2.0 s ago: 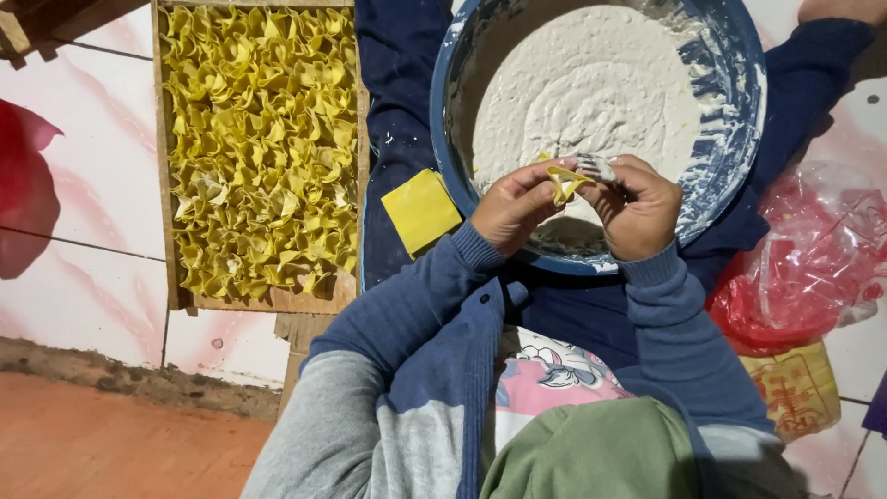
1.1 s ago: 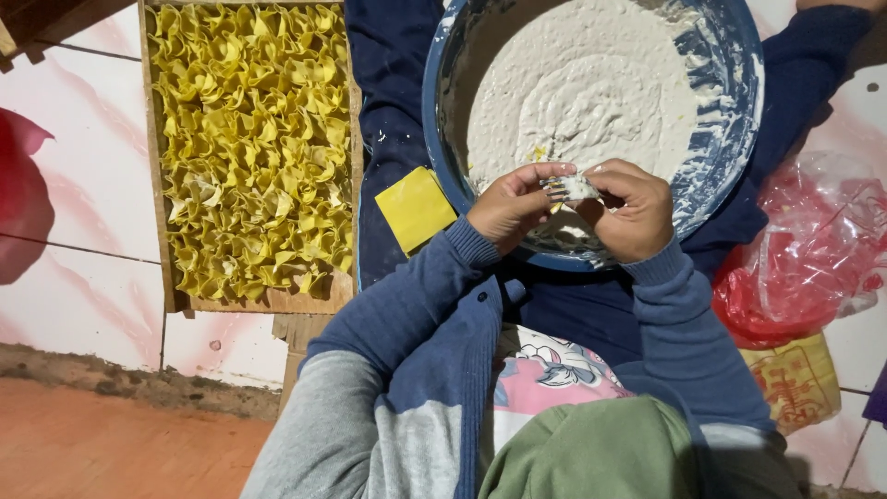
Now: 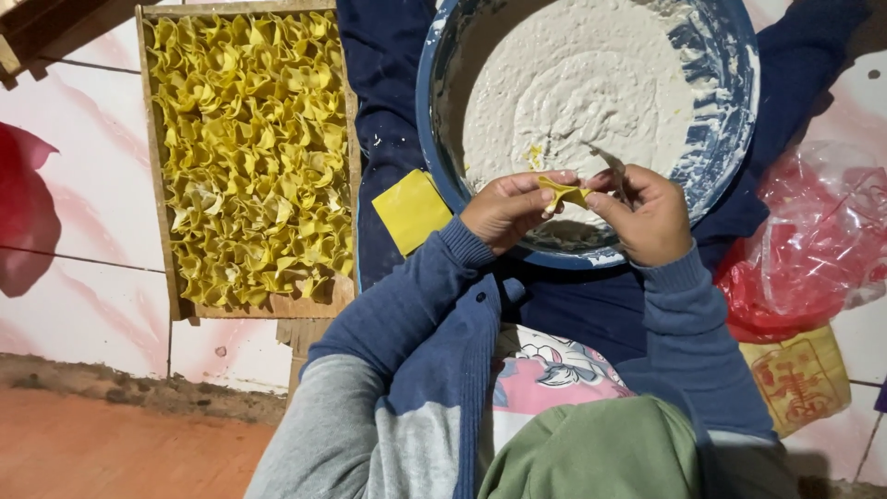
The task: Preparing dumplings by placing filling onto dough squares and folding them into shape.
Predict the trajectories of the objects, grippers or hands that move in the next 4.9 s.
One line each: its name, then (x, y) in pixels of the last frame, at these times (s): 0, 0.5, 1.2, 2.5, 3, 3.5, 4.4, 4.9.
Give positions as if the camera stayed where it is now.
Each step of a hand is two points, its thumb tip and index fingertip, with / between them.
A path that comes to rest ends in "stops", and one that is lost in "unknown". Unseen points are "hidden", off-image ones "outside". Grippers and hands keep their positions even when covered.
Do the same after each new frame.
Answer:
metal fork: (617, 176) (626, 160) (579, 163) (626, 168) (584, 181) (574, 196) stops
yellow dumpling wrapper: (565, 193) (571, 193) (572, 188) (521, 184) (347, 197) (247, 307) (271, 275) hidden
left hand: (552, 193)/(564, 174) (556, 197)/(568, 178) (565, 202)/(567, 176) (530, 198)/(529, 169) (360, 208)/(346, 194) (254, 305)/(250, 305) (289, 280)/(282, 275) (278, 276)/(268, 271)
right hand: (586, 199)/(593, 187) (590, 190)/(598, 174) (564, 205)/(592, 172) (616, 201)/(611, 167) (579, 207)/(571, 181) (571, 208)/(564, 185) stops

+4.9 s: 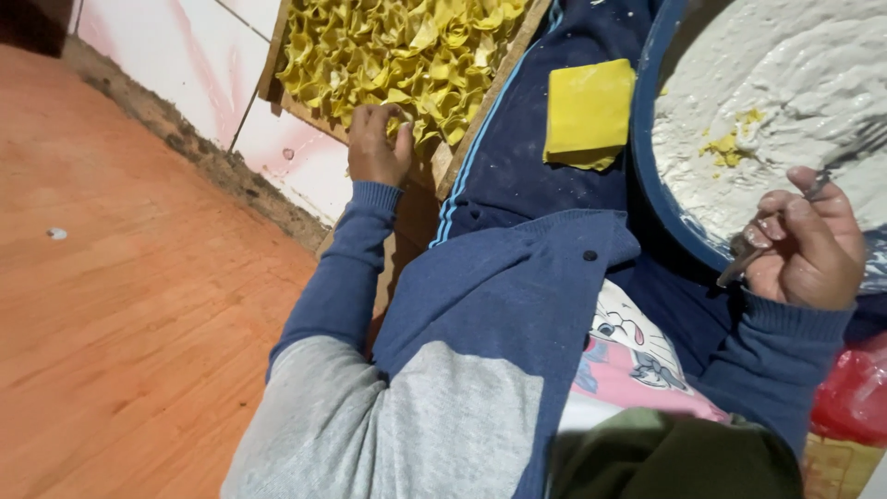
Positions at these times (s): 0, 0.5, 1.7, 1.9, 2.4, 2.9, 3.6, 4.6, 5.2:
metal fork: (812, 191) (818, 190) (774, 170) (665, 123) (647, 118) (660, 125) (706, 128) (723, 218) (729, 219)
yellow dumpling wrapper: (589, 107) (598, 98) (597, 108) (594, 101) (573, 103) (588, 99) (510, 70) (599, 102) (600, 102)
yellow dumpling wrapper: hidden hidden hidden hidden (633, 114) (635, 158) (669, 159) stops
left hand: (399, 124)/(394, 114) (601, 153)/(602, 133) (596, 110)/(601, 108) (599, 110)/(604, 111) (580, 88)/(587, 88) (604, 146)/(598, 132) (476, 45)/(503, 31) (598, 86)/(628, 56) (603, 87)/(631, 57)
right hand: (796, 206)/(804, 173) (795, 207)/(804, 177) (735, 195)/(736, 176) (630, 148)/(636, 137) (610, 141)/(613, 129) (612, 138)/(622, 123) (668, 159)/(672, 138) (745, 229)/(735, 211) (750, 234)/(741, 219)

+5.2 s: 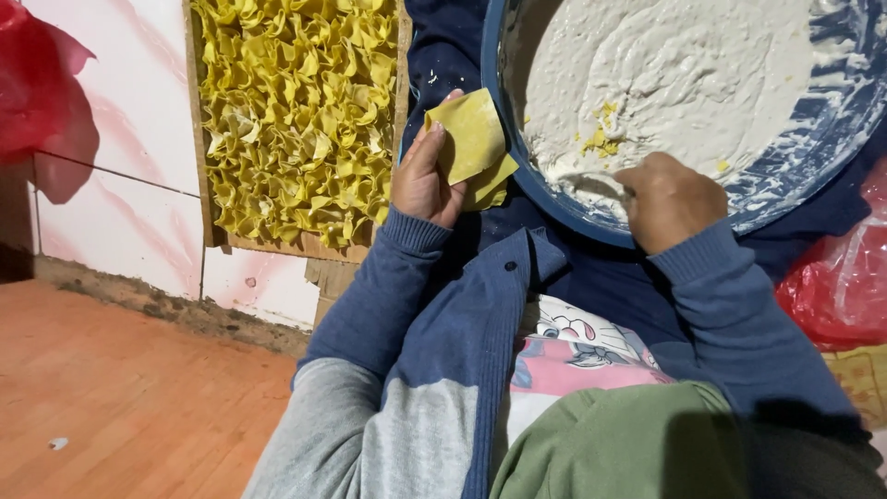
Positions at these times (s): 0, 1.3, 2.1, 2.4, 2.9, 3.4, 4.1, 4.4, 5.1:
metal fork: (613, 186) (596, 182) (605, 166) (586, 168) (602, 180) (673, 168) (622, 178) (648, 163) (660, 180)
yellow dumpling wrapper: (467, 134) (467, 137) (503, 134) (554, 147) (547, 147) (558, 137) stops
left hand: (442, 130)/(458, 98) (440, 128)/(450, 98) (473, 122)/(491, 92) (512, 127)/(539, 114) (504, 126)/(531, 118) (519, 123)/(548, 120) (515, 123)/(548, 113) (517, 122)/(551, 114) (517, 125)/(536, 109)
right hand: (634, 191)/(622, 182) (605, 187)/(598, 180) (616, 186)/(616, 171) (594, 176)/(592, 172) (611, 191)/(613, 188) (691, 183)/(693, 168) (640, 186)/(638, 182) (673, 180)/(670, 172) (670, 193)/(664, 184)

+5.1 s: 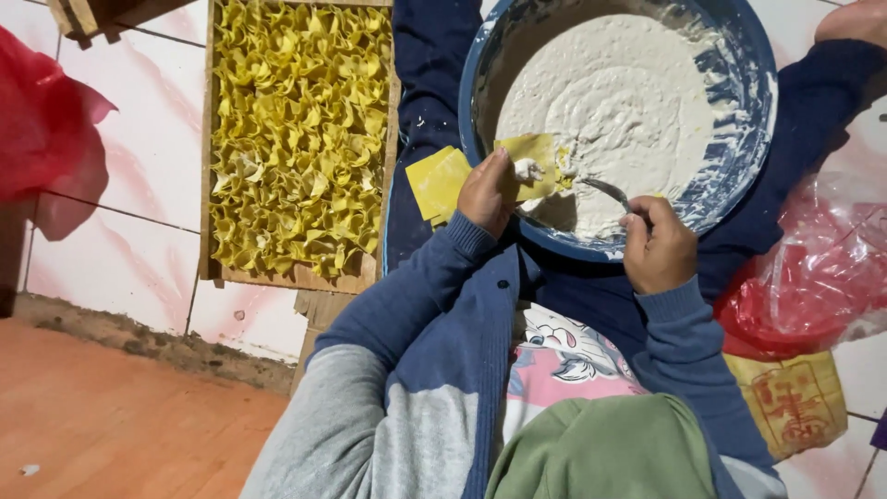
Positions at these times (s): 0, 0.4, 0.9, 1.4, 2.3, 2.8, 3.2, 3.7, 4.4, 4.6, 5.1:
metal fork: (624, 201) (625, 203) (616, 230) (636, 215) (574, 224) (583, 213) (599, 212) (599, 215) (614, 195) (629, 191) (617, 181)
yellow dumpling wrapper: (531, 166) (546, 201) (563, 234) (569, 236) (539, 190) (535, 191) (534, 185) (554, 210) (556, 196) (567, 198) (580, 225)
left hand: (499, 155)/(515, 141) (523, 170)/(542, 178) (557, 187)/(576, 206) (555, 195)/(576, 208) (504, 178)/(528, 171) (500, 178)/(532, 178) (490, 175)/(520, 169) (521, 190)/(537, 210) (517, 182)/(543, 176) (521, 188)/(547, 181) (537, 199)/(573, 199)
right hand: (634, 213)/(628, 205) (646, 218)/(639, 195) (647, 233)/(632, 217) (665, 219)/(656, 204) (587, 232)/(580, 220) (602, 228)/(595, 208) (619, 229)/(616, 209) (622, 219)/(611, 205) (583, 224)/(593, 211) (596, 211)/(606, 205) (614, 195)/(611, 183)

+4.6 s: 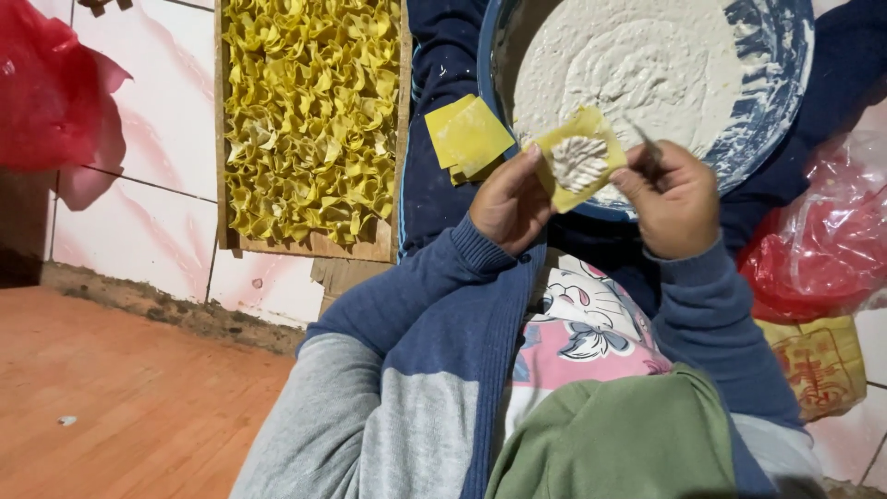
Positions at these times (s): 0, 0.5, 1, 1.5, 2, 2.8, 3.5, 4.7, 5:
metal fork: (649, 150) (638, 136) (608, 181) (650, 166) (587, 182) (649, 183) (616, 213) (674, 198) (669, 207)
yellow dumpling wrapper: (579, 159) (594, 188) (564, 147) (553, 141) (551, 142) (562, 158) (580, 193) (593, 173) (588, 185)
left hand: (531, 149)/(559, 140) (547, 159)/(586, 160) (515, 140)/(548, 127) (498, 136)/(530, 124) (504, 134)/(531, 123) (510, 144)/(539, 133) (553, 161)/(597, 169) (561, 179)/(594, 165) (573, 186)/(603, 169)
right hand: (611, 173)/(623, 166) (633, 152)/(630, 138) (633, 200)/(615, 155) (672, 177)/(664, 144) (605, 191)/(587, 161) (638, 206)/(651, 174) (607, 196)/(604, 189) (616, 185)/(627, 173) (613, 195)/(616, 178)

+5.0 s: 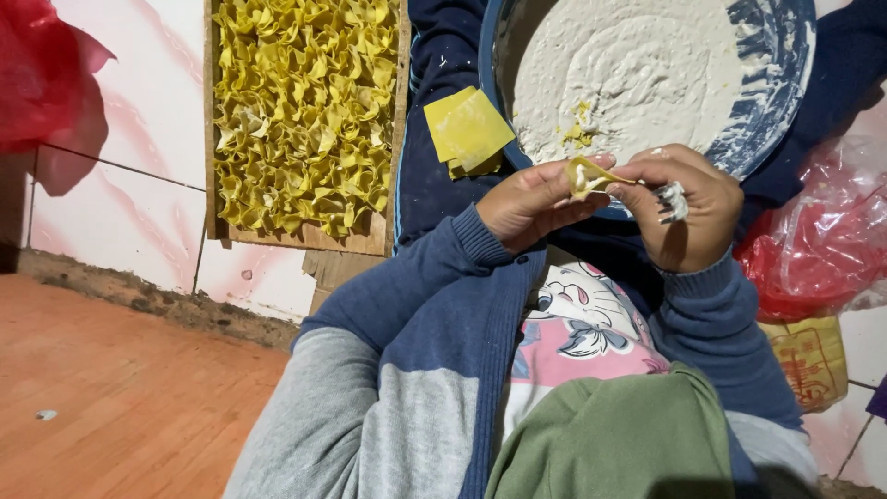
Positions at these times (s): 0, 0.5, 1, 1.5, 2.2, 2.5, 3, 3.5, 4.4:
metal fork: (672, 202) (655, 217) (628, 217) (691, 197) (678, 179) (677, 184) (640, 185) (643, 205) (634, 201)
yellow dumpling wrapper: (590, 179) (589, 189) (583, 196) (592, 187) (601, 198) (599, 193) (599, 185) (601, 184) (488, 156)
left hand: (575, 180)/(605, 163) (580, 192)/(594, 177) (580, 195)/(585, 177) (568, 187)/(590, 167) (576, 205)/(598, 183) (578, 200)/(596, 177) (590, 200)/(597, 166) (593, 206)/(604, 163) (487, 165)/(480, 149)
right hand: (616, 189)/(620, 173) (605, 200)/(605, 182) (588, 187)/(593, 189) (634, 186)/(642, 173) (633, 187)/(631, 188) (631, 192)/(627, 183) (584, 203)/(612, 173) (615, 181)/(612, 166) (605, 198)/(594, 182)

